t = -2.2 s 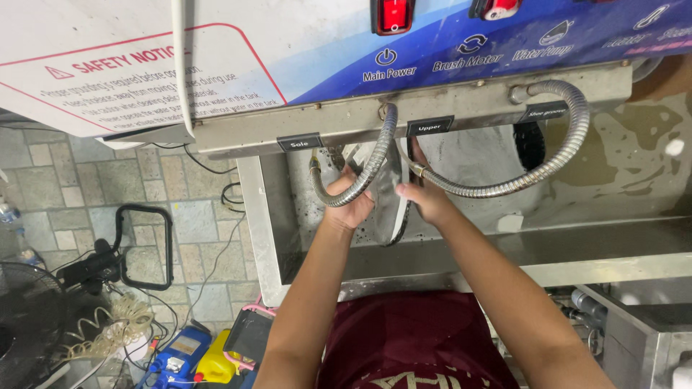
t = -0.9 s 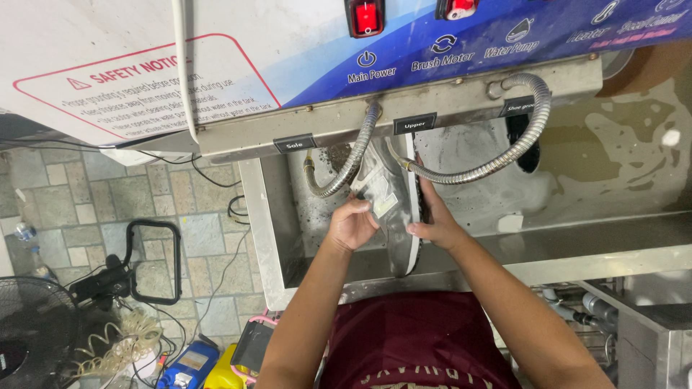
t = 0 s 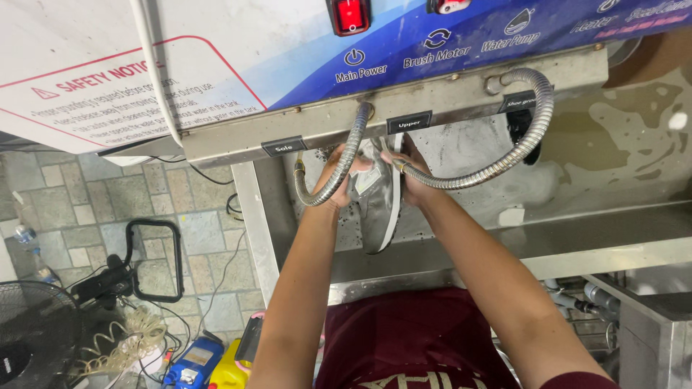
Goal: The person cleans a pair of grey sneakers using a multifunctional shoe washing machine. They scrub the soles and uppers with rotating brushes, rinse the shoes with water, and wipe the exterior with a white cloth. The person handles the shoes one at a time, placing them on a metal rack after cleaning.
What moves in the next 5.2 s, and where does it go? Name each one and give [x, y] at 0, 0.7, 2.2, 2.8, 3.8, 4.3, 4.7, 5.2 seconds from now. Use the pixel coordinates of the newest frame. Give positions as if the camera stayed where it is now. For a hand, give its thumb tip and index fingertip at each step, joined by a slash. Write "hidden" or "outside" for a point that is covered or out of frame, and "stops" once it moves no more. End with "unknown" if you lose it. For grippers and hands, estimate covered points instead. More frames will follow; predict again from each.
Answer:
grey New Balance sneaker: [377, 189] [385, 193] [381, 176] [382, 155] [388, 158] [387, 177] [393, 187] [389, 180]
left hand: [367, 164]/[366, 152] [384, 151]/[386, 148] [380, 183]/[375, 163] [371, 153]/[372, 150] [381, 186]/[374, 184] [384, 194]/[375, 167] [386, 213]/[358, 179] [384, 186]/[346, 135]
right hand: [384, 153]/[395, 133] [398, 157]/[401, 132] [393, 180]/[402, 128] [391, 164]/[410, 128] [410, 144]/[394, 139] [408, 175]/[390, 172] [414, 147]/[389, 156] [402, 138]/[391, 129]

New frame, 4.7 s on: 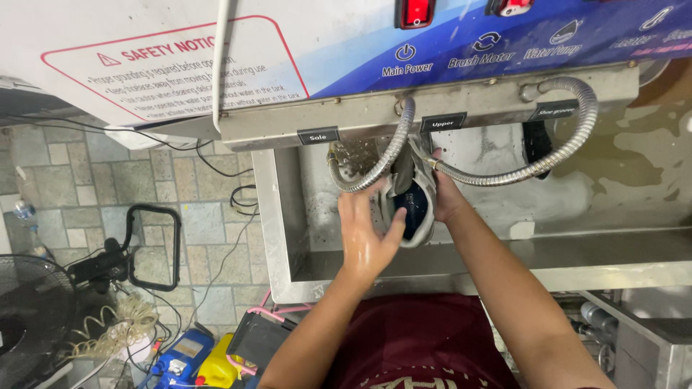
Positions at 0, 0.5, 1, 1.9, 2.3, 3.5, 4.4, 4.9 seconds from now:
grey New Balance sneaker: [409, 192] [405, 186] [405, 200] [396, 199] [395, 198] [404, 212] [429, 228] [408, 184]
left hand: [404, 217]/[379, 182] [400, 191]/[366, 139] [404, 224]/[364, 164] [377, 214]/[379, 168] [379, 209]/[383, 183] [380, 170]/[374, 139] [406, 197]/[408, 191] [385, 148]/[392, 151]
right hand: [430, 156]/[404, 163] [419, 146]/[408, 137] [424, 171]/[401, 174] [401, 171]/[395, 166] [393, 176]/[396, 155] [423, 188]/[401, 193] [431, 195]/[396, 201] [438, 187]/[434, 160]

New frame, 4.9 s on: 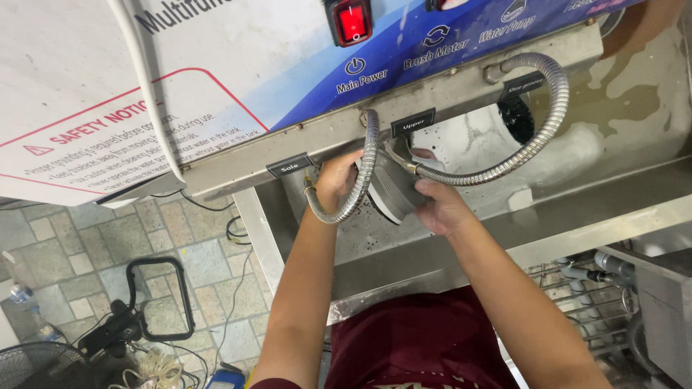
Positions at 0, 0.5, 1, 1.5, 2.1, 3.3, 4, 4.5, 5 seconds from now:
grey New Balance sneaker: [391, 182] [397, 196] [448, 205] [488, 214] [465, 217] [406, 211] [351, 179] [336, 171] [352, 194]
left hand: [363, 149]/[371, 151] [382, 185]/[343, 156] [395, 216]/[374, 186] [445, 248]/[406, 208] [367, 230]/[357, 203] [326, 216]/[333, 209] [294, 204]/[295, 198] [286, 184]/[268, 171] [303, 237]/[283, 204]
right hand: [419, 180]/[411, 153] [443, 225]/[438, 194] [527, 218]/[511, 176] [557, 201]/[541, 163] [543, 204]/[532, 175] [463, 192]/[468, 195] [394, 157]/[403, 139] [386, 133]/[392, 128] [400, 185]/[411, 139]

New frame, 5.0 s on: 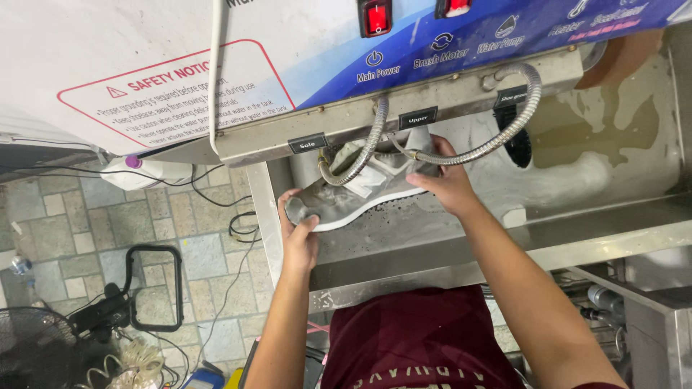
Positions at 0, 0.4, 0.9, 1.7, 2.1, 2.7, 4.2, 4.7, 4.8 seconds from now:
grey New Balance sneaker: [362, 184] [428, 243] [556, 323] [612, 272] outside outside outside outside outside
dark teal insole: hidden hidden hidden [498, 211] [498, 211] [543, 203] [651, 113] [487, 177] [479, 178]
left hand: [314, 220]/[297, 188] [329, 252]/[316, 204] [359, 257]/[361, 216] [376, 178]/[374, 170] [409, 194]/[411, 190] [510, 221]/[509, 187] [569, 125]/[556, 139] [441, 182]/[432, 176] [434, 188]/[421, 180]
right hand: [408, 178]/[420, 138] [447, 205]/[451, 165] [488, 226]/[485, 193] [520, 211]/[543, 192] [523, 208]/[539, 186] [580, 204]/[594, 184] [579, 161]/[572, 149] [527, 93]/[525, 88] [510, 93]/[508, 84]

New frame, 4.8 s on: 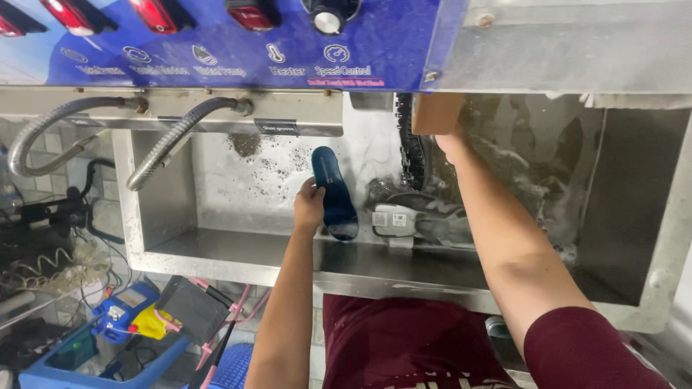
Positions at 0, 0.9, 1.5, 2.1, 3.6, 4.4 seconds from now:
grey New Balance sneaker: [414, 149] [395, 179] [403, 189] [398, 181] [405, 201] [405, 201]
dark teal insole: [334, 193] [284, 173] [284, 173] [284, 173] hidden hidden
dark teal insole: hidden hidden hidden [386, 187] outside [517, 331]
left hand: [322, 190]/[317, 178] [375, 194]/[372, 180] [372, 199]/[374, 182] [368, 187]/[369, 175] outside [505, 320]/[515, 312]
right hand: [431, 116]/[439, 106] [400, 165]/[394, 156] [407, 185]/[396, 169] [406, 192]/[405, 189] outside outside

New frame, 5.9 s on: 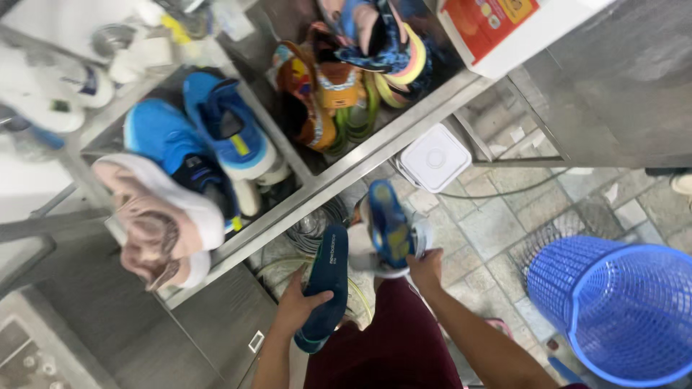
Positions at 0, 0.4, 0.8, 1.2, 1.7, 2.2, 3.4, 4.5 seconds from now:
dark teal insole: [323, 287] [288, 382] outside [40, 385] [123, 337] [34, 358] stops
white plastic bucket: [389, 240] [383, 327] hidden hidden hidden outside outside outside
blue and yellow insole: [388, 224] [350, 306] outside outside [95, 318] [14, 340] [93, 317] [93, 317]
bunch of shoelaces: hidden hidden hidden [159, 246] [124, 257] [139, 197] [139, 214] [64, 205]
red insole: hidden hidden hidden hidden [124, 211] [145, 227] [165, 234] [174, 211]
left hand: [331, 291]/[306, 261] [319, 330]/[300, 305] [128, 362]/[93, 352] [126, 299]/[127, 290] [152, 309]/[163, 304] [148, 247]/[98, 244] [205, 232]/[192, 205] [169, 250]/[134, 242]
right hand: [410, 255]/[428, 252] [408, 320]/[422, 301] [189, 374]/[203, 328] [121, 289]/[100, 265] [49, 264]/[17, 239] [85, 231]/[64, 204] [174, 208]/[173, 176] [168, 209]/[159, 177]

